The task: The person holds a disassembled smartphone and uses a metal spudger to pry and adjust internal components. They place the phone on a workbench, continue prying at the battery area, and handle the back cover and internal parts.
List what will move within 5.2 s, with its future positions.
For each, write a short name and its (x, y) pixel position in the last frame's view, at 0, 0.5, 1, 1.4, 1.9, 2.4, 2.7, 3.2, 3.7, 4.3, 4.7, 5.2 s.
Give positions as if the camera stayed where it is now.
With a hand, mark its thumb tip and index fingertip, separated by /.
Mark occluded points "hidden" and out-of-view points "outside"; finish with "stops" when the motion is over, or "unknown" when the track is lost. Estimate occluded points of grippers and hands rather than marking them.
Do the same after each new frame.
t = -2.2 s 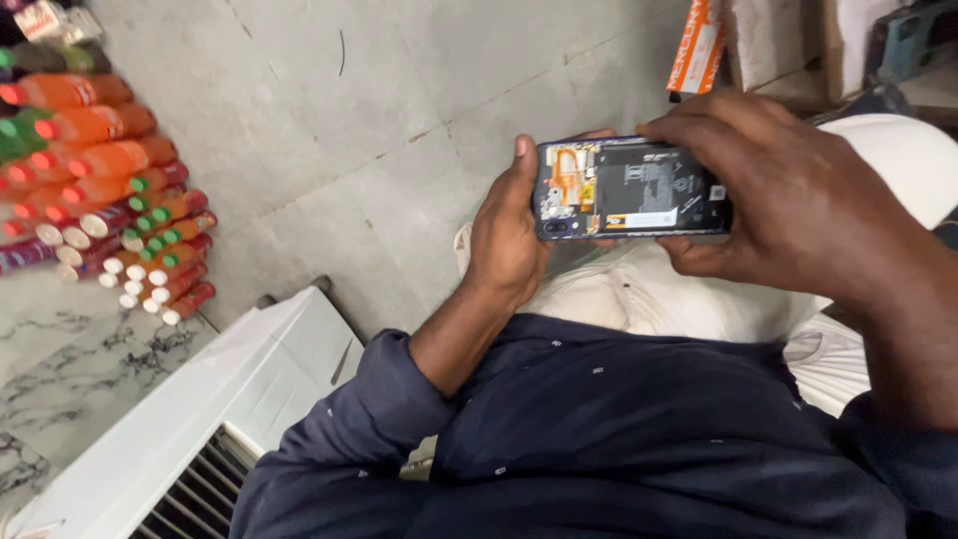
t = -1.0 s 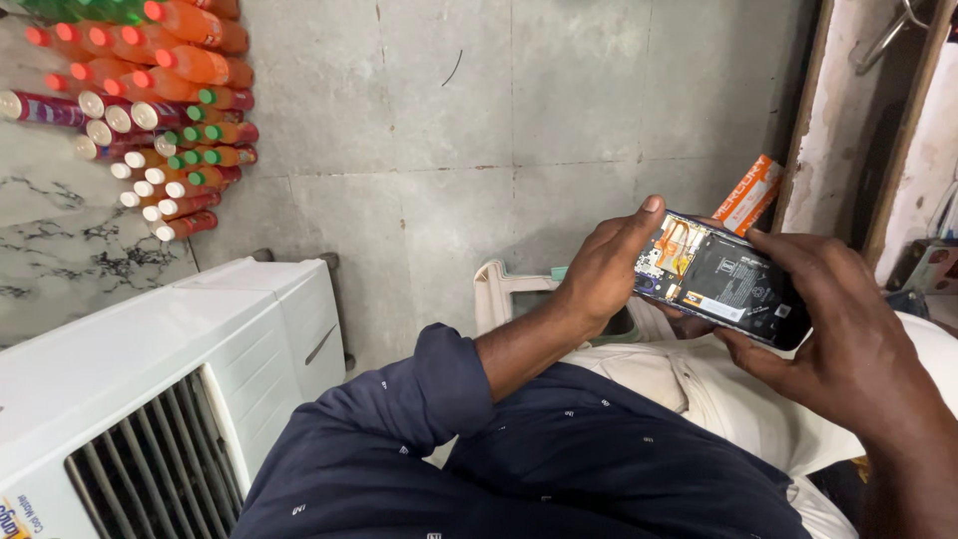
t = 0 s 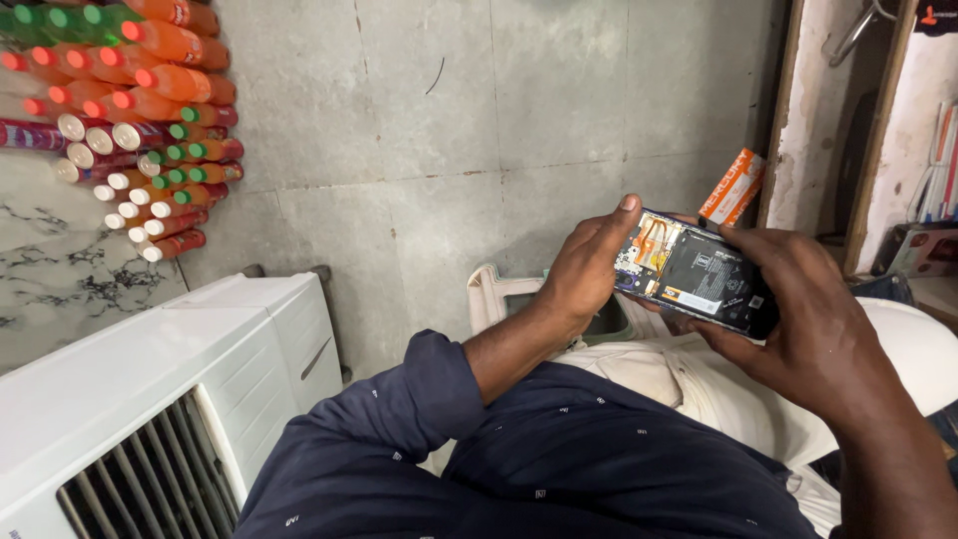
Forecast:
opened smartphone with exposed battery: (695, 275) (695, 274) (687, 276) (690, 267) (685, 266) (686, 268) (687, 264) (681, 267) stops
left hand: (630, 196)/(680, 228) (630, 195)/(683, 228) (618, 197)/(673, 227) (628, 219)/(675, 220) (621, 258)/(653, 227) (621, 255)/(653, 231) (622, 253)/(654, 230) (617, 250)/(652, 228) (619, 248)/(651, 228) (619, 247)/(649, 230) stops
right hand: (703, 331)/(732, 224) (703, 331)/(732, 224) (696, 331)/(720, 224) (701, 322)/(730, 215) (696, 322)/(724, 217) (699, 320)/(726, 217) (701, 320)/(726, 215) (693, 320)/(718, 217) (691, 319)/(716, 216) (688, 318)/(711, 218) stops

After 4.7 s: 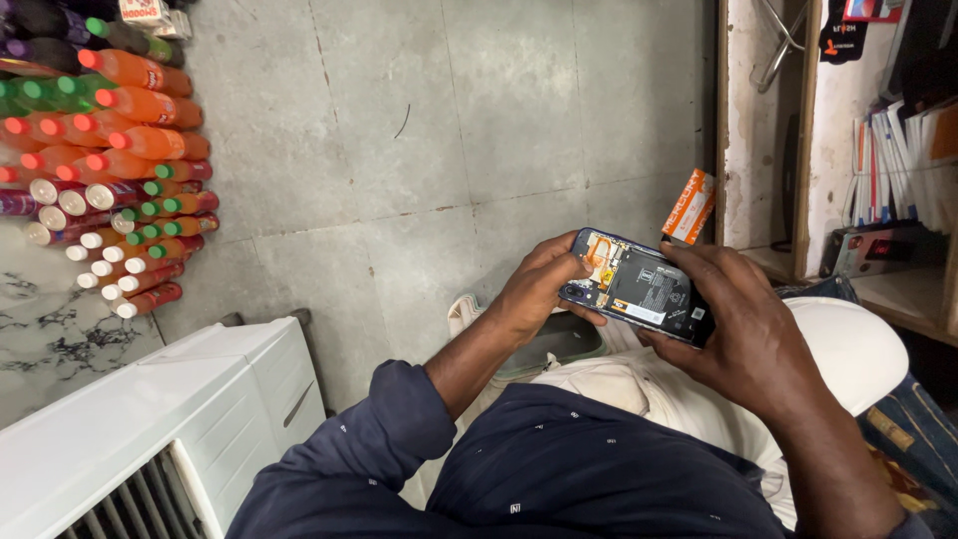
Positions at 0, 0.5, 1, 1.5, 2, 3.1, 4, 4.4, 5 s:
opened smartphone with exposed battery: (639, 287) (636, 290) (638, 290) (642, 290) (649, 290) outside outside outside outside
left hand: (585, 264)/(613, 254) (583, 267)/(610, 256) (586, 270)/(614, 259) (588, 269)/(616, 257) (596, 268)/(622, 258) outside outside unknown
right hand: (650, 337)/(670, 242) (650, 341)/(666, 246) (651, 343)/(670, 249) (652, 343)/(674, 249) (660, 343)/(683, 251) outside outside unknown

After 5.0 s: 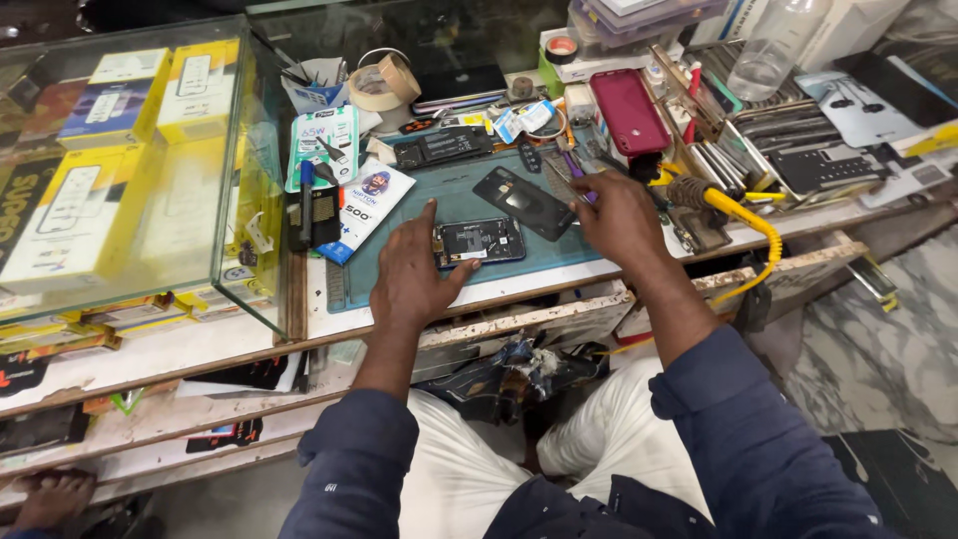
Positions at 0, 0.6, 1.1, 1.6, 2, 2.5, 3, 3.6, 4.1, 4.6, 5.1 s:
opened smartphone with exposed battery: (469, 244) (458, 236) (454, 218) (454, 217) (457, 222) (448, 219) stops
metal tweezers: (560, 180) (560, 180) (544, 155) (555, 132) (578, 179) (560, 231) (553, 233) (547, 233) (545, 239) stops
left hand: (474, 265)/(426, 199) (466, 259)/(423, 201) (466, 237)/(431, 194) (466, 236)/(430, 192) (483, 244)/(440, 194) stops
right hand: (574, 204)/(574, 183) (564, 178)/(565, 159) (555, 171)/(553, 154) (558, 149)/(564, 136) (567, 184)/(582, 166) (522, 228)/(533, 216) (516, 230)/(526, 220) stops

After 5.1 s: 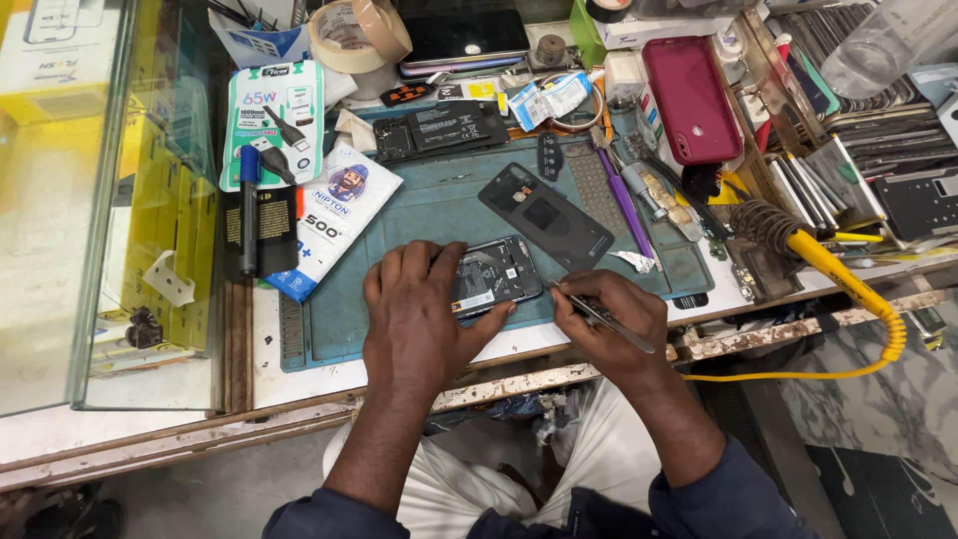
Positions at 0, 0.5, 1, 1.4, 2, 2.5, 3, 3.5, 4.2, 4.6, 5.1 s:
left hand: (507, 309)/(456, 248) (506, 309)/(457, 247) (507, 309)/(456, 248) (508, 307)/(455, 249) (539, 295)/(476, 235) stops

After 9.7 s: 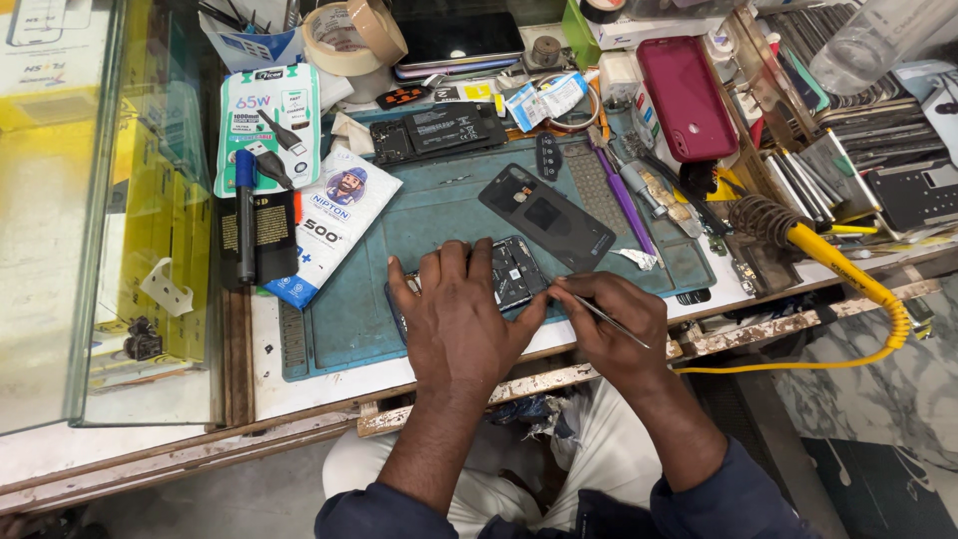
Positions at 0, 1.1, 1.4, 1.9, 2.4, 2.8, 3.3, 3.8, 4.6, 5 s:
metal tweezers: (602, 314) (615, 260) (614, 257) (613, 263) (613, 255) (611, 246) (584, 207) (600, 217) (591, 218) (591, 217)
left hand: (542, 296)/(478, 244) (543, 297)/(481, 241) (541, 297)/(479, 243) (542, 297)/(479, 243) (543, 296)/(480, 243) (544, 295)/(485, 241) (552, 297)/(487, 242) (574, 305)/(500, 241) stops
right hand: (557, 291)/(565, 286) (569, 256)/(567, 257) (568, 257)/(565, 259) (566, 267)/(565, 261) (572, 259)/(569, 262) (575, 248)/(570, 246) (556, 227)/(554, 234) (569, 241)/(568, 246) stops

